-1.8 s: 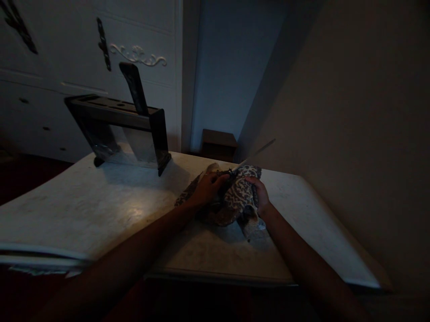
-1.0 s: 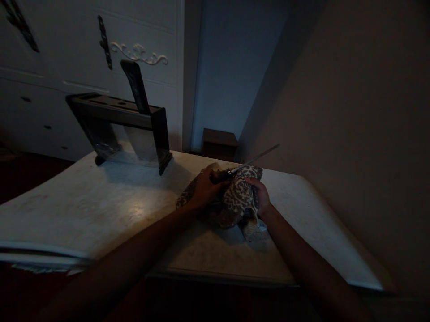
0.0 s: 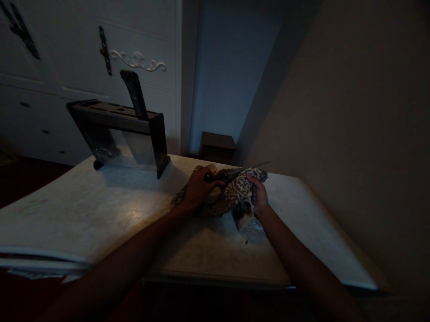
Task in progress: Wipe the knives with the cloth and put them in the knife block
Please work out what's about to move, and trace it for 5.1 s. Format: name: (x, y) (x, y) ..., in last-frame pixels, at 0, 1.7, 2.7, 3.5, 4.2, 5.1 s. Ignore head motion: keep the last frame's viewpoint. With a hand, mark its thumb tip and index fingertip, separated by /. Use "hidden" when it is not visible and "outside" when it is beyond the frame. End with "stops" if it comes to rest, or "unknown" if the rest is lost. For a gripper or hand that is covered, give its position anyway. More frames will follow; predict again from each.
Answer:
slim black-handled knife: (235, 172) (206, 160) outside (76, 20) (96, 58) (116, 110)
left hand: (222, 183)/(214, 178) (175, 144)/(170, 145) outside outside outside (118, 79)/(108, 71)
right hand: (245, 177)/(243, 177) (249, 178)/(249, 177) (249, 179)/(248, 179) (244, 186)/(239, 182) (243, 186)/(237, 183) (241, 179)/(238, 181)

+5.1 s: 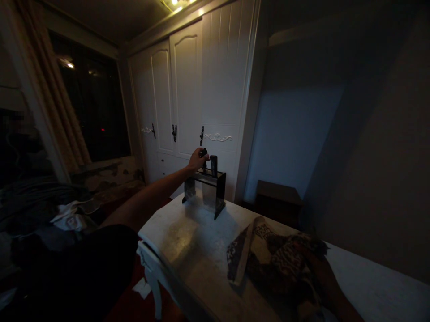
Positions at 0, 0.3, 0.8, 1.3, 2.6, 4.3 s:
brown patterned cloth: (279, 263) (279, 264) (278, 263) (276, 262) (270, 257) hidden
left hand: (208, 156)/(206, 153) (208, 158)/(205, 155) (210, 162)/(205, 157) (198, 163)/(195, 157) (265, 252)/(272, 238) (260, 242)/(263, 236)
right hand: (296, 243)/(294, 245) (295, 243)/(293, 244) (295, 246)/(295, 245) (294, 243)/(294, 244) (286, 239)/(290, 240) unknown

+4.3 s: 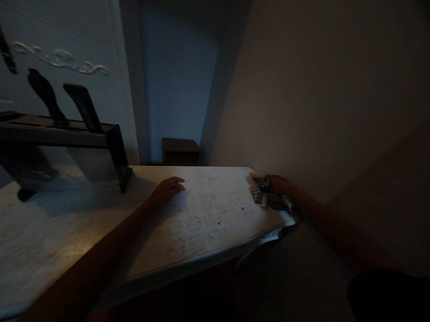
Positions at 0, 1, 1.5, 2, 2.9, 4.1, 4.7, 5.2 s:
slim black-handled knife: (60, 121) (60, 121) (60, 121) (60, 121) (133, 126) (244, 138) (251, 138) (253, 138)
black and steel knife block: (64, 157) (64, 157) (64, 157) (73, 160) (134, 152) (242, 155) (248, 153) (250, 153)
left hand: (183, 189)/(184, 183) (122, 175)/(129, 173) outside outside/(19, 138) (87, 120)/(103, 139) (221, 140)/(222, 144) (232, 142)/(229, 144) (236, 144)/(233, 146)

